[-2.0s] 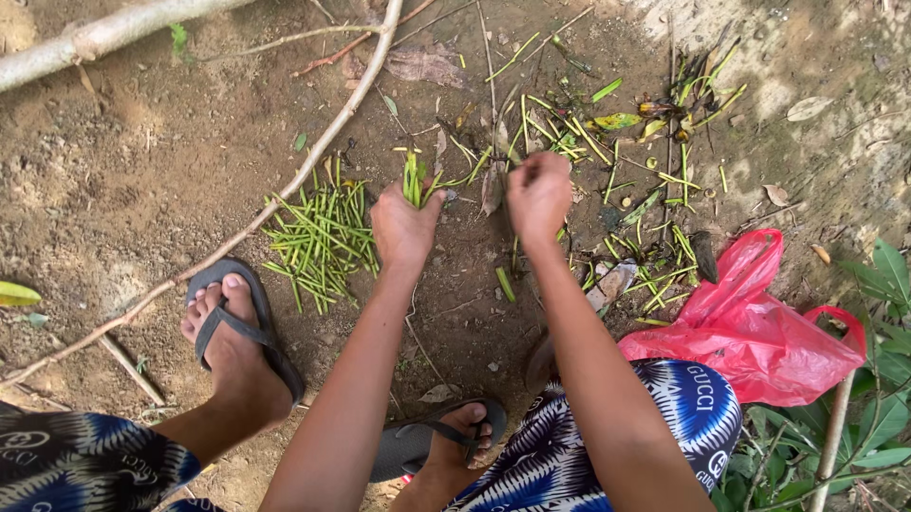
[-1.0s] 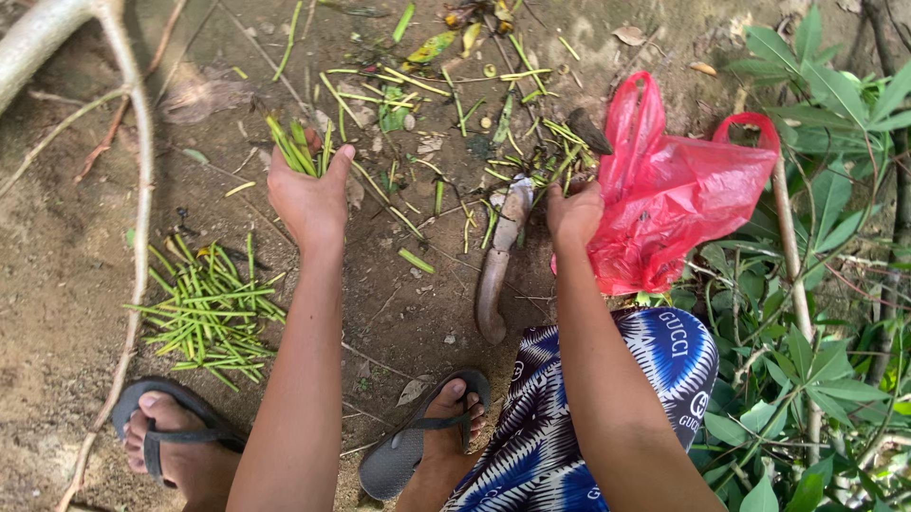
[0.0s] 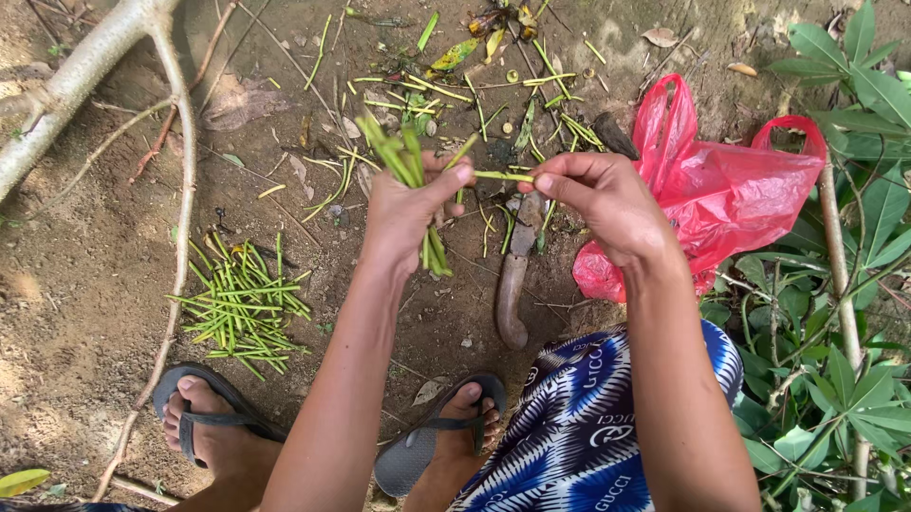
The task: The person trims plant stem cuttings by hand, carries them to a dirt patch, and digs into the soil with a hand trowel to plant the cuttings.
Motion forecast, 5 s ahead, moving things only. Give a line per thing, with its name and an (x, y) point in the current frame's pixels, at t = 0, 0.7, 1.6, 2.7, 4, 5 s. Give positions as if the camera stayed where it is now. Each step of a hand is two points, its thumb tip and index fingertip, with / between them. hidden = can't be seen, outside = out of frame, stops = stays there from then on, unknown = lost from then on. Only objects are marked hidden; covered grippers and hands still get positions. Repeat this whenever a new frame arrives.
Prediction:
bunch of green stem cuttings: (407, 178) (380, 209) (379, 173) (343, 181) (350, 114) (35, 204)
left hand: (472, 171)/(456, 170) (429, 187)/(410, 181) (440, 167)/(427, 167) (367, 161)/(376, 170) (394, 116)/(402, 105) (62, 155)/(73, 167)
right hand: (539, 182)/(529, 180) (535, 126)/(529, 115) (445, 142)/(451, 119) (544, 201)/(558, 208) (406, 167)/(412, 162) (277, 281)/(273, 284)

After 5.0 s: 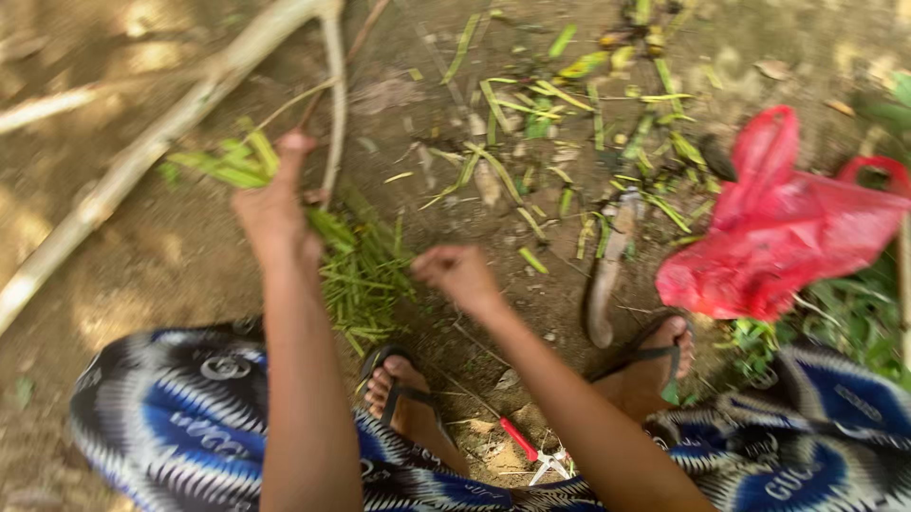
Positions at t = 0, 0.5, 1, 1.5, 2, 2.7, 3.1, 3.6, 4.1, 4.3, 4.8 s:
bunch of green stem cuttings: (263, 178) (490, 157) (545, 170) (416, 195) (347, 199) (495, 185) (433, 124) (526, 170) (626, 156) (560, 162) (508, 160)
left hand: (297, 137)/(291, 147) (530, 155)/(524, 152) (589, 178)/(584, 173) (454, 223)/(436, 216) (378, 216)/(346, 233) (533, 167)/(527, 173) (447, 153)/(417, 99) (551, 187)/(542, 175) (658, 177)/(649, 154) (594, 180)/(581, 167) (543, 165)/(539, 154)
right hand: (423, 265)/(416, 267) (686, 222)/(691, 207) (693, 189)/(682, 191) (655, 208)/(664, 208) (690, 184)/(697, 177) (582, 226)/(572, 224) (484, 252)/(474, 243) (719, 183)/(735, 177) (688, 197)/(698, 182) (675, 168)/(676, 167) (673, 149)/(669, 154)

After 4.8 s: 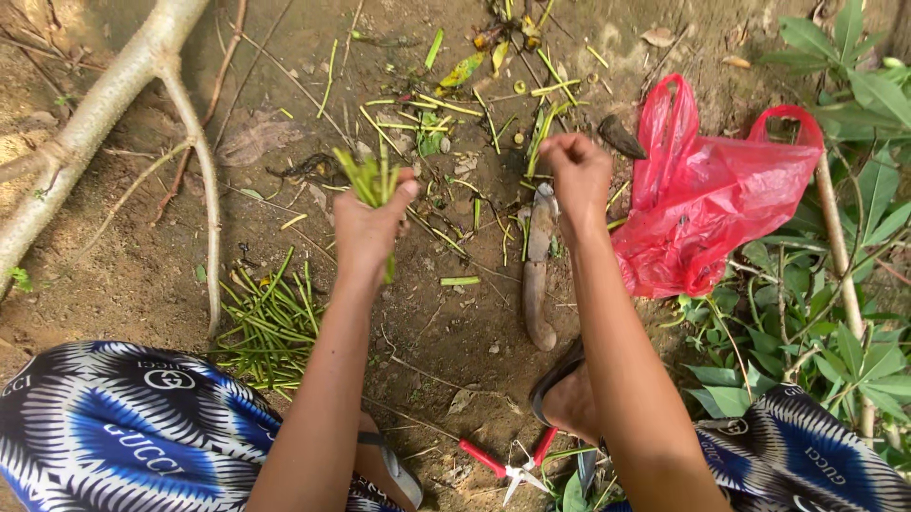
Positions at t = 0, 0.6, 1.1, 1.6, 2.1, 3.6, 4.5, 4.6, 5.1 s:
bunch of green stem cuttings: (373, 188) (421, 170) (364, 285) (430, 283) (311, 354) (329, 332) (383, 258) (377, 272) (343, 355)
left hand: (410, 186)/(406, 175) (460, 173)/(458, 174) (376, 255)/(371, 260) (433, 253)/(430, 245) (339, 329)/(319, 340) (352, 309)/(346, 304) (397, 215)/(394, 211) (383, 224)/(384, 222) (320, 317)/(321, 321)
right hand: (552, 141)/(550, 146) (477, 177)/(478, 178) (553, 97)/(554, 90) (599, 64)/(607, 64) (513, 108)/(490, 99) (416, 133)/(413, 125) (429, 211)/(421, 210) (440, 203)/(432, 205) (479, 132)/(463, 116)

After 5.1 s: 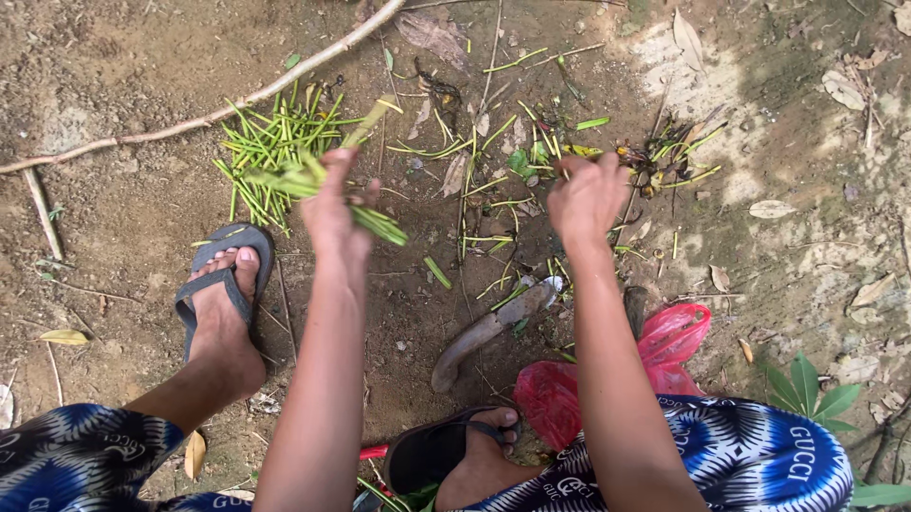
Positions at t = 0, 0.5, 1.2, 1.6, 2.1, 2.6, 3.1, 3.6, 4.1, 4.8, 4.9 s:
bunch of green stem cuttings: (325, 196) (345, 231) (414, 196) (418, 170) (319, 217) (392, 219) (476, 203) (472, 201) (535, 165) (482, 197) (479, 197)
left hand: (345, 153)/(341, 158) (364, 200)/(356, 193) (448, 174)/(447, 172) (453, 150)/(452, 153) (330, 185)/(323, 192) (420, 200)/(417, 199) (512, 201)/(506, 190) (505, 199)/(503, 190) (575, 169)/(567, 171) (520, 188)/(513, 186) (518, 185)/(510, 184)
right hand: (566, 184)/(568, 163) (488, 139)/(499, 145) (529, 168)/(522, 164) (523, 192)/(523, 194) (457, 258)/(479, 262) (538, 227)/(537, 225) (648, 193)/(654, 180) (678, 156)/(699, 170) (587, 198)/(588, 195) (646, 158)/(661, 165) (655, 163)/(663, 168)

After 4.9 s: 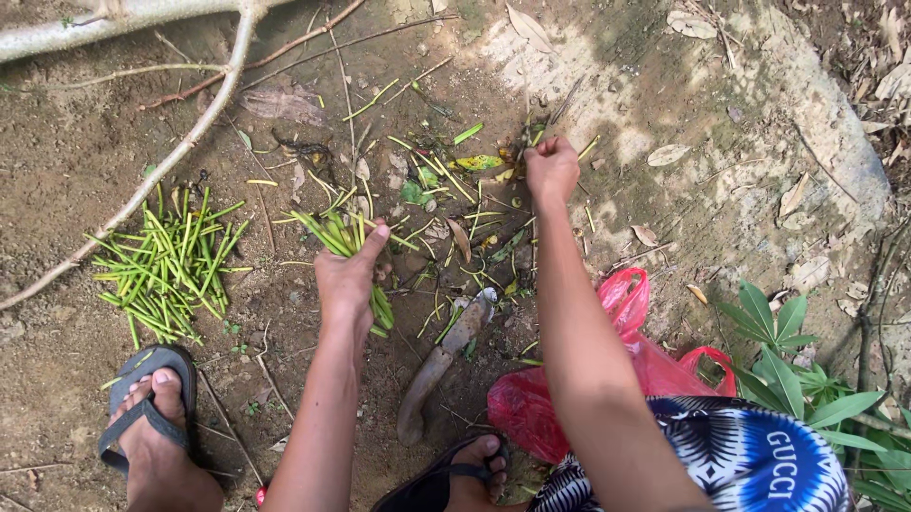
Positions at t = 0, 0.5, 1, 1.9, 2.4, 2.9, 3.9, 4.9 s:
bunch of green stem cuttings: (350, 253) (346, 261) (345, 268) (138, 262) (190, 265) hidden hidden hidden
left hand: (385, 229)/(380, 229) (382, 244)/(380, 243) (372, 248)/(371, 242) (183, 249)/(169, 254) (192, 236)/(217, 217) unknown
right hand: (536, 153)/(545, 155) (566, 167)/(572, 174) (400, 268)/(402, 266) (418, 347)/(474, 337) (407, 328)/(420, 341) unknown

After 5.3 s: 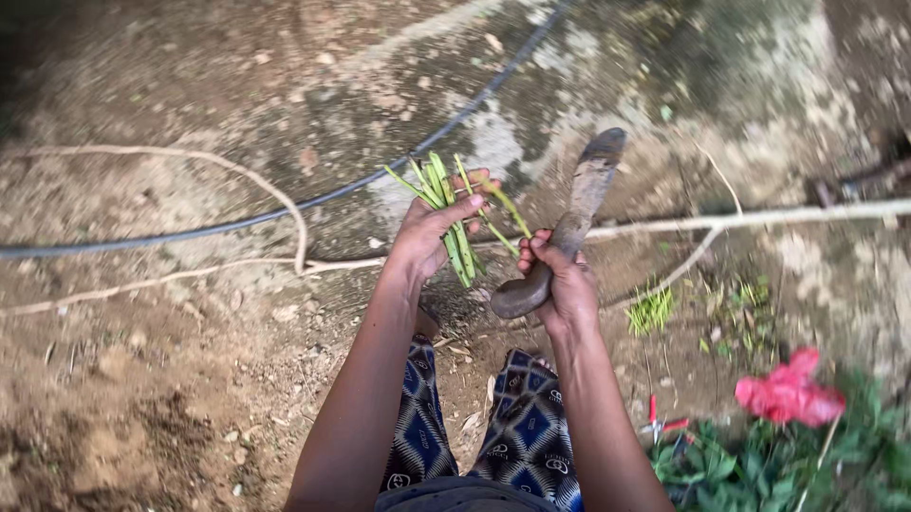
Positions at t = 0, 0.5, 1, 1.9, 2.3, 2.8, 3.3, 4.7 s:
bunch of green stem cuttings: (446, 216) (720, 319) (800, 386) (821, 384) (814, 376) (811, 378) (784, 382) (819, 407)
machete with curved wooden handle: (574, 225) (846, 370) (861, 429) (876, 430) (904, 432) (893, 419) (770, 419) (846, 389)
thin green stem cutting: (484, 213) (760, 327) (828, 377) (837, 386) (835, 393) (842, 376) hidden hidden
thin green stem cutting: (510, 209) (787, 335) (817, 397) (854, 380) (854, 384) (842, 402) (754, 385) hidden
left hand: (481, 203)/(486, 178) (759, 324)/(755, 305) (831, 377)/(824, 370) (856, 381)/(844, 378) (845, 378)/(831, 377) (846, 371)/(833, 365) (816, 368)/(804, 367) (838, 397)/(846, 391)
right hand: (537, 243)/(539, 234) (791, 369)/(802, 368) (840, 425)/(830, 417) (852, 423)/(845, 416) (868, 429)/(865, 420) (846, 419)/(852, 416) (758, 405)/(758, 406) (824, 392)/(820, 390)

